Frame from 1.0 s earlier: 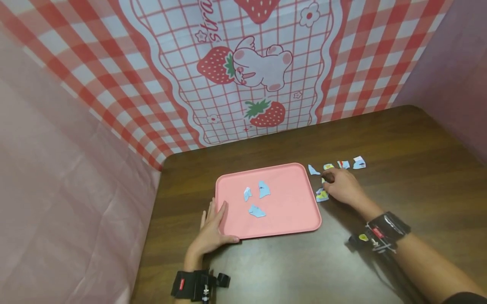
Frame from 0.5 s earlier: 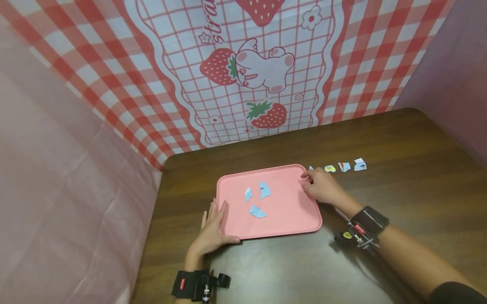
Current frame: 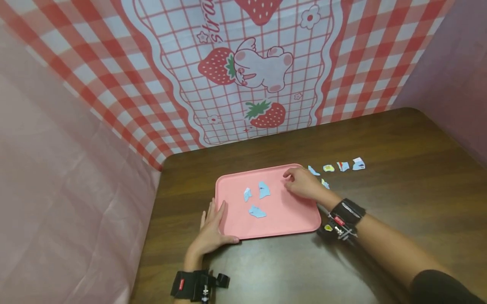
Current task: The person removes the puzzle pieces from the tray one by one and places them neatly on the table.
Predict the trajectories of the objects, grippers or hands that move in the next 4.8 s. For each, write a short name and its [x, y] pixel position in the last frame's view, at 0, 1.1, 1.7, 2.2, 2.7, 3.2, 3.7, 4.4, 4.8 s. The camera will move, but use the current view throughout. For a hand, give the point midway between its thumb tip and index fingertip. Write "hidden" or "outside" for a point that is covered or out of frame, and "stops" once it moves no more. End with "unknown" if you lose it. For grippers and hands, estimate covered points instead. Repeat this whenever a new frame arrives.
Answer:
light blue puzzle piece with a dark mark: [263, 189] [263, 189] [273, 193] [312, 186] [335, 187] [341, 186] stops
right hand: [289, 180] [268, 186] [278, 186] [316, 179] [339, 180] [345, 179] [344, 180] [326, 185] [294, 200]

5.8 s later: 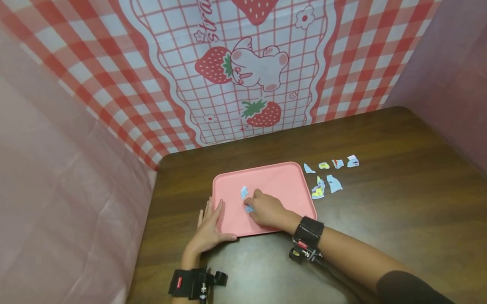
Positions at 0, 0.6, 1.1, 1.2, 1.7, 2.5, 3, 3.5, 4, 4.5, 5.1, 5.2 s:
plain light blue puzzle piece: [250, 209] [252, 207] [256, 207] [259, 206] [295, 186] [345, 180] stops
right hand: [251, 208] [255, 209] [262, 205] [264, 201] [297, 180] [349, 175] [352, 175] [351, 173] [350, 174] [316, 173] [261, 187] [256, 188]

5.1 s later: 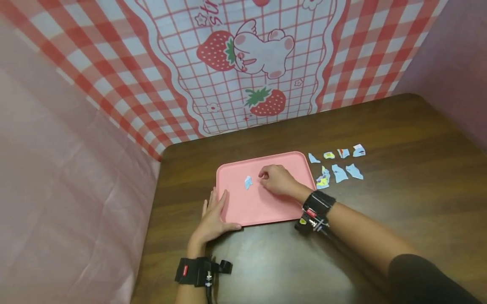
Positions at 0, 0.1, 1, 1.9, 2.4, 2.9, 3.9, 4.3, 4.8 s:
small blue and white puzzle piece: [248, 182] [248, 182] [247, 180] [275, 170] [296, 165] [346, 164] [368, 168] stops
right hand: [265, 179] [260, 180] [252, 179] [279, 166] [300, 160] [350, 158] [372, 164] stops

